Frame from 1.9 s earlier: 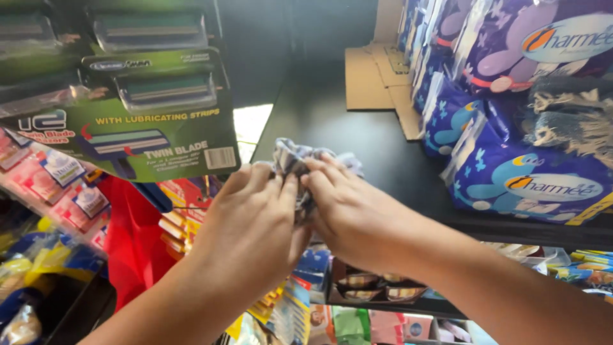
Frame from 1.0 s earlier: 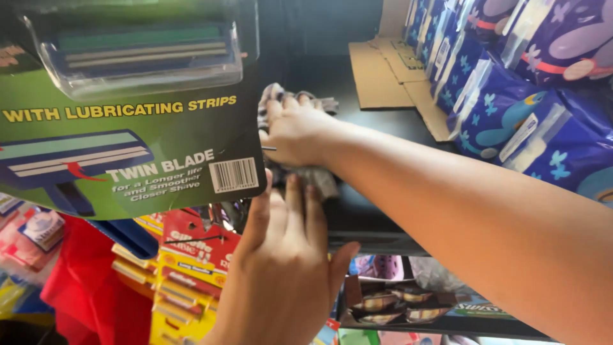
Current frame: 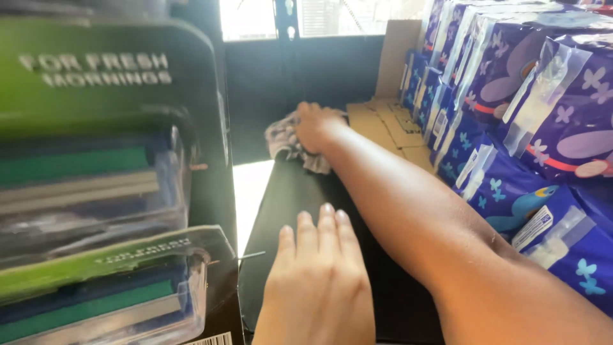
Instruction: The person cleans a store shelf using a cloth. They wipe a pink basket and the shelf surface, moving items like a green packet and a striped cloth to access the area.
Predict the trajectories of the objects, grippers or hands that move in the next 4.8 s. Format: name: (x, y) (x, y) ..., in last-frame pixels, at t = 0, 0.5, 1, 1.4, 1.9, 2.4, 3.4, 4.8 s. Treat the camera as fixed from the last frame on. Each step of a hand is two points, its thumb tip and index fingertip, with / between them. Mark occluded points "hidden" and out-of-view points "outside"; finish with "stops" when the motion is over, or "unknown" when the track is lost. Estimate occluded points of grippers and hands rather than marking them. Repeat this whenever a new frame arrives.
gray and white striped cloth: (299, 137) (321, 139) (366, 133) (373, 207) outside outside outside outside
left hand: (359, 266)/(338, 209) (365, 253)/(350, 212) (383, 294)/(373, 230) (346, 292)/(340, 234) outside/(452, 341) outside outside outside
right hand: (300, 130)/(306, 112) (329, 131)/(342, 109) (365, 146)/(372, 128) (339, 208)/(375, 179) outside outside outside outside

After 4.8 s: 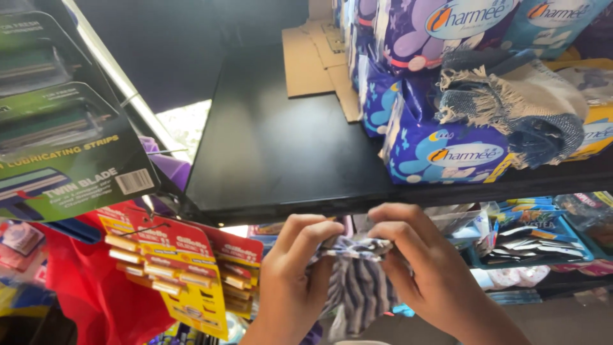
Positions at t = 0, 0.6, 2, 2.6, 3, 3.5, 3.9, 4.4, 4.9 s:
gray and white striped cloth: (356, 273) (395, 277) (407, 240) (455, 268) (457, 258) (436, 243) (456, 263) (389, 276) (394, 283)
left hand: (324, 254)/(335, 228) (357, 254)/(353, 235) (384, 263)/(383, 244) (415, 291)/(403, 270) (436, 295)/(417, 255) (363, 264)/(358, 248) (389, 246)/(379, 252) (384, 258)/(385, 219) (394, 293)/(385, 219)
right hand: (387, 256)/(375, 235) (446, 234)/(436, 219) (430, 263)/(430, 246) (457, 220)/(503, 223) (454, 227)/(499, 225) (520, 243)/(525, 198) (526, 223)/(527, 188) (386, 319)/(394, 243) (404, 269)/(383, 245)

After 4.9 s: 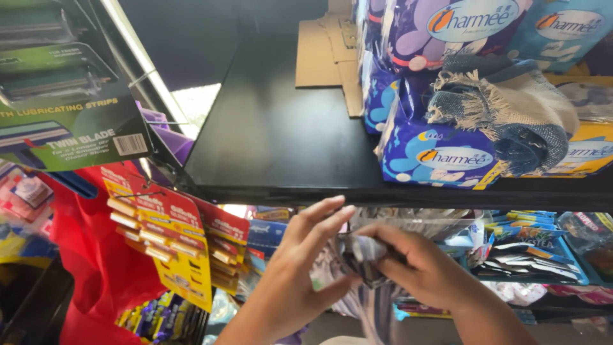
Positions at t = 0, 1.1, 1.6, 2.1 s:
gray and white striped cloth: (364, 273) (394, 250) (360, 281) (333, 276)
left hand: (354, 279)/(352, 207) (341, 257)/(353, 257) (287, 250)/(351, 232) (251, 271)/(298, 232)
right hand: (375, 261)/(358, 236) (376, 223)/(377, 216) (363, 235)/(375, 236) (403, 259)/(375, 233)

